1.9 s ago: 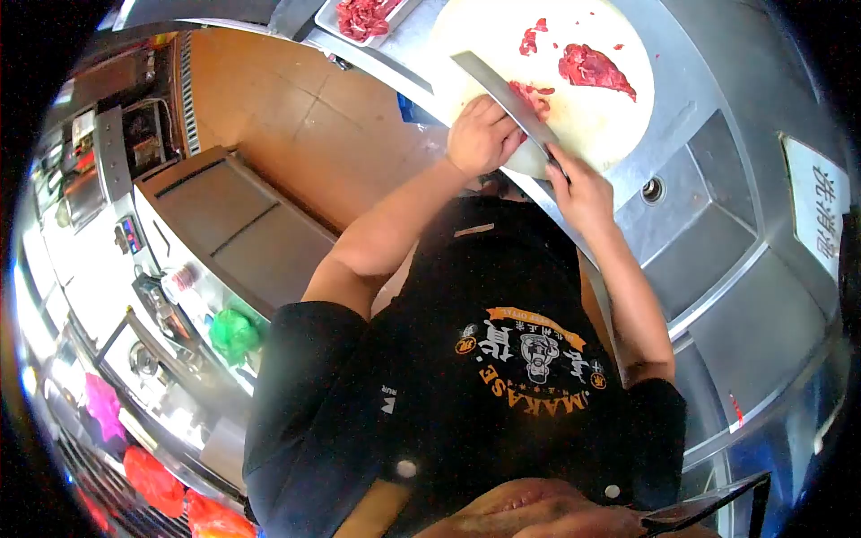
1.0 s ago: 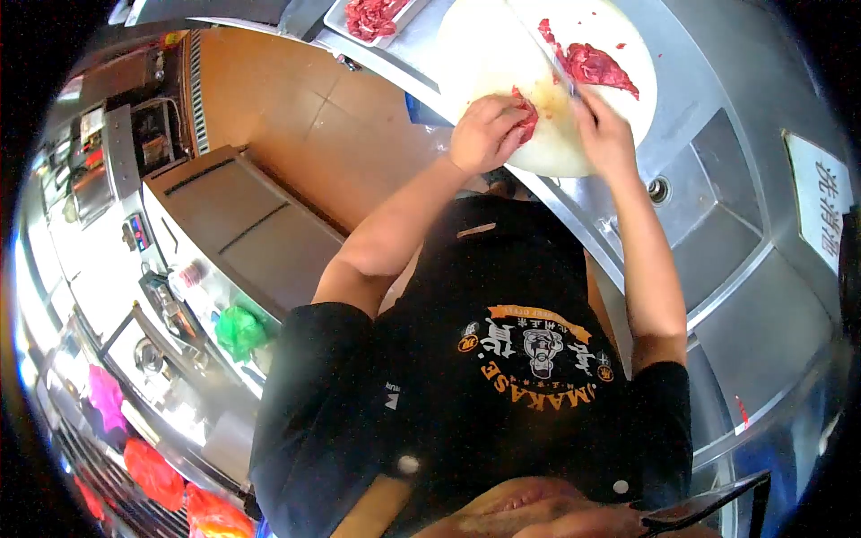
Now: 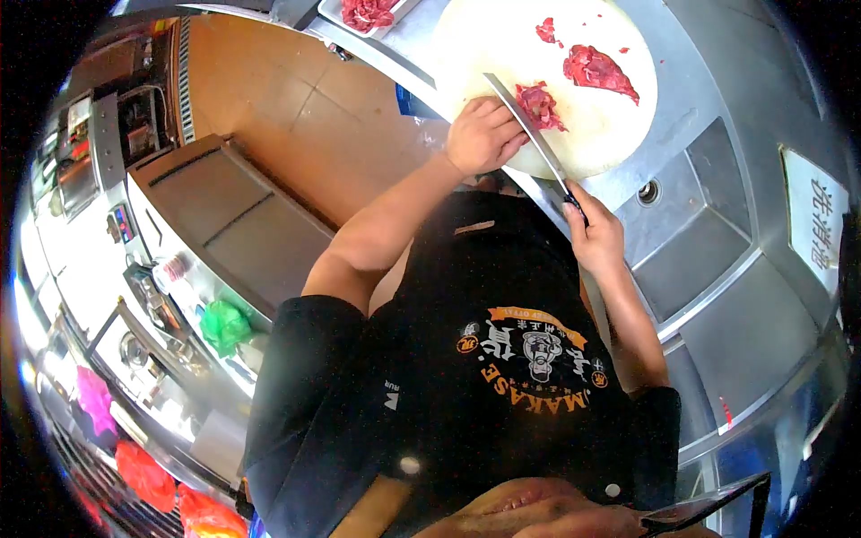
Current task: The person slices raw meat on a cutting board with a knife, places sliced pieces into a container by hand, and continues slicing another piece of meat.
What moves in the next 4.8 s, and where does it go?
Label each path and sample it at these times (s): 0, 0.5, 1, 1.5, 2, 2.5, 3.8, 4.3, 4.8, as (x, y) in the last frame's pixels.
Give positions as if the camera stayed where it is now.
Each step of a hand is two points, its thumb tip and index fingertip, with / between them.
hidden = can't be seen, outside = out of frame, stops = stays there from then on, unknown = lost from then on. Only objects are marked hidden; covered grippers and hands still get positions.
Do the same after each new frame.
steel cleaver with black handle: (531, 132) (548, 85) (514, 101) (533, 149) (548, 92) (527, 140) (528, 140) (513, 98) (530, 152)
small chunk of raw red meat: (514, 118) (520, 129) (518, 131) (522, 132) (526, 125) (521, 129) stops
left hand: (520, 138)/(527, 124) (515, 142)/(522, 127) (522, 147)/(531, 137) stops
right hand: (566, 205)/(568, 180) (570, 133)/(573, 109) (547, 153)/(550, 132) (569, 220)/(571, 196) (565, 140)/(566, 120) (560, 208)/(564, 184) (562, 210)/(565, 185) (540, 145)/(544, 124) (561, 219)/(565, 196)

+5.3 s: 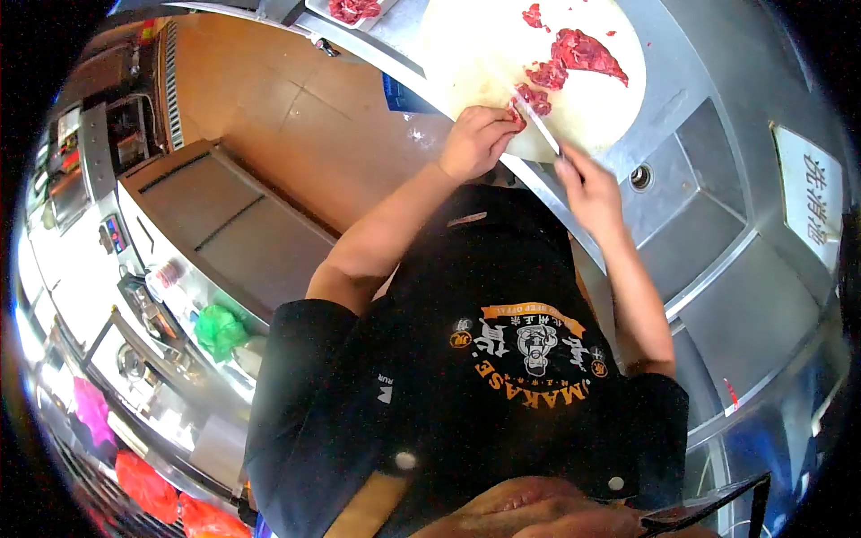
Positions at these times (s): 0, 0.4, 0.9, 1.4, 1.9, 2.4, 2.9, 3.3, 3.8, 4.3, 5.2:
steel cleaver with black handle: (529, 110) (510, 119) (528, 95) (502, 102) (525, 135) (502, 72) (499, 99) (513, 128) (601, 90) (585, 154) (583, 127)
bunch of raw meat slices: (541, 85) (541, 85) (541, 85) (541, 85) (541, 85) (541, 85) (541, 85) (541, 85) (570, 96) (562, 112) outside
left hand: (508, 137)/(518, 128) (508, 137)/(515, 127) (509, 138)/(519, 128) (509, 138)/(518, 127) (505, 142)/(514, 133) (505, 141)/(516, 130) (504, 142)/(514, 133) (502, 141)/(513, 135) (521, 93)/(528, 83) (550, 144)/(559, 116) (372, 10)/(367, 9)
right hand: (558, 163)/(560, 143) (546, 182)/(548, 162) (562, 161)/(562, 145) (534, 158)/(535, 141) (560, 194)/(560, 173) (536, 126)/(536, 111) (533, 150)/(534, 131) (548, 179)/(546, 160) (615, 155)/(592, 152) (589, 212)/(570, 222) (596, 198)/(582, 188)

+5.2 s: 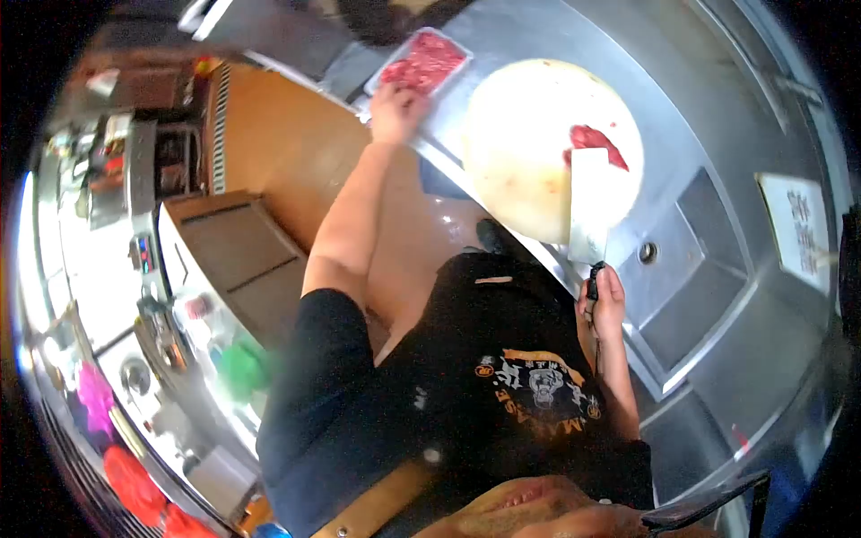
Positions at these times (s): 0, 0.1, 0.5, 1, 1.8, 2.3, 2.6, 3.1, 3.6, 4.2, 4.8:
steel cleaver with black handle: (589, 211) (606, 226) (614, 238) (617, 232) (615, 230) (616, 235) (617, 233) (615, 232) (617, 232) (610, 222) (601, 210)
large tapered piece of raw red meat: (596, 144) (596, 144) (596, 144) (596, 144) (600, 157) (581, 142) (561, 138) (556, 140) (553, 141) (554, 193) (551, 178)
left hand: (423, 104)/(418, 102) (418, 97)/(412, 99) (587, 162)/(581, 117) (533, 139)/(529, 139) (601, 158)/(577, 131) (563, 135)/(581, 129) (534, 134)/(561, 126) (534, 134)/(560, 126) (532, 136)/(553, 125) (539, 181)/(542, 167) (544, 187)/(548, 167)
right hand: (601, 271)/(590, 264) (612, 286)/(602, 280) (620, 290)/(610, 285) (626, 282)/(616, 280) (620, 284)/(609, 278) (619, 282)/(609, 279) (621, 280)/(611, 280) (621, 280)/(611, 278) (621, 280)/(610, 277) (614, 278)/(613, 265) (611, 266)/(612, 251)

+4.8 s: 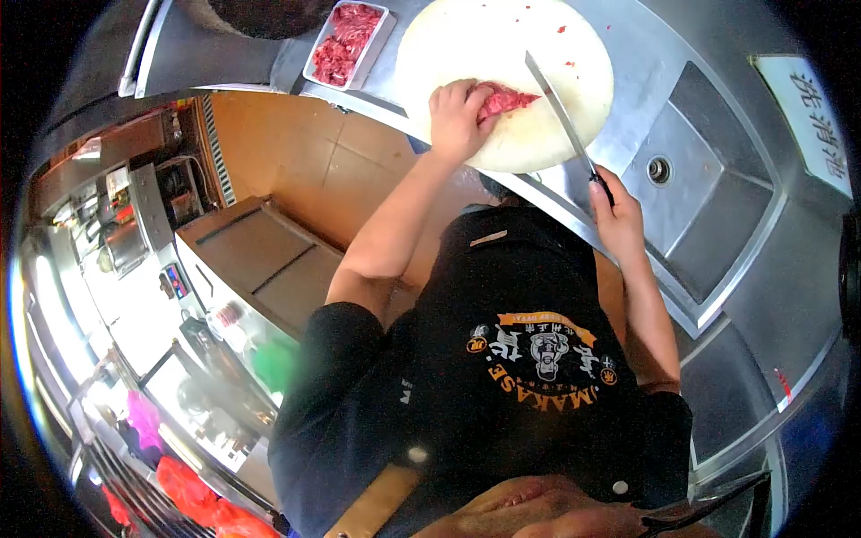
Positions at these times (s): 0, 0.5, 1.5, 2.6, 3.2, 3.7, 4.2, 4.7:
steel cleaver with black handle: (566, 124) (545, 130) (564, 107) (499, 37) (507, 100) (502, 52) (495, 89) (497, 28)
large tapered piece of raw red meat: (498, 102) (491, 94) (491, 92) stops
small pile of raw meat slices: hidden hidden (522, 86) (521, 77) (522, 65) (517, 65) (514, 64) (510, 55)
left hand: (494, 115)/(488, 92) (507, 115)/(508, 99) (508, 115)/(510, 102) (510, 117)/(512, 104) (505, 117)/(511, 103) stops
right hand: (592, 185)/(593, 168) (589, 188)/(589, 167) (585, 145)/(583, 127) (526, 70)/(525, 64) (544, 152)/(545, 131) (528, 87)/(527, 76) (533, 142)/(533, 124) (520, 63)/(517, 52)

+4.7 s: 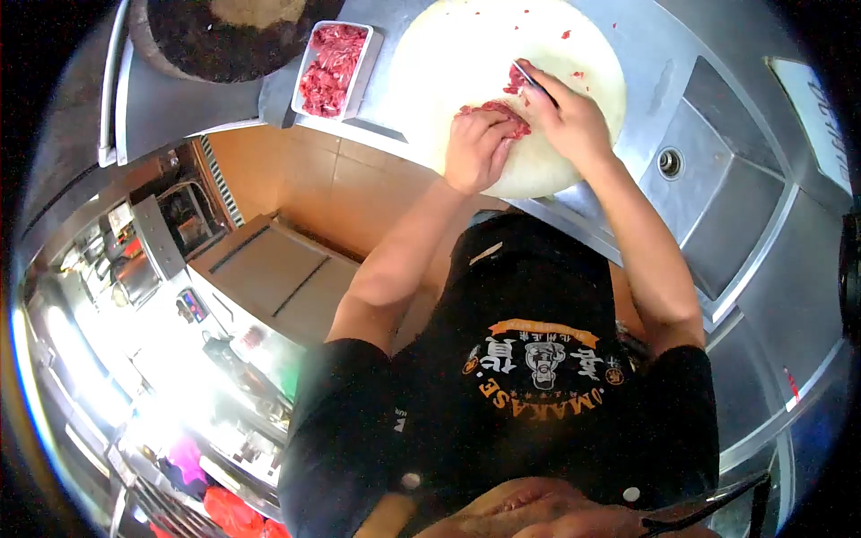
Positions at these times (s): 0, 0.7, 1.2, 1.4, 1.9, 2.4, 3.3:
steel cleaver with black handle: (500, 48) (532, 144) (523, 144) (501, 119) (463, 62) (501, 123) (523, 149)
right hand: (530, 89)/(524, 73) (565, 205)/(564, 179) (570, 210)/(570, 186) (546, 182)/(545, 159) (503, 91)/(502, 79) (544, 185)/(545, 163) (563, 220)/(567, 192)

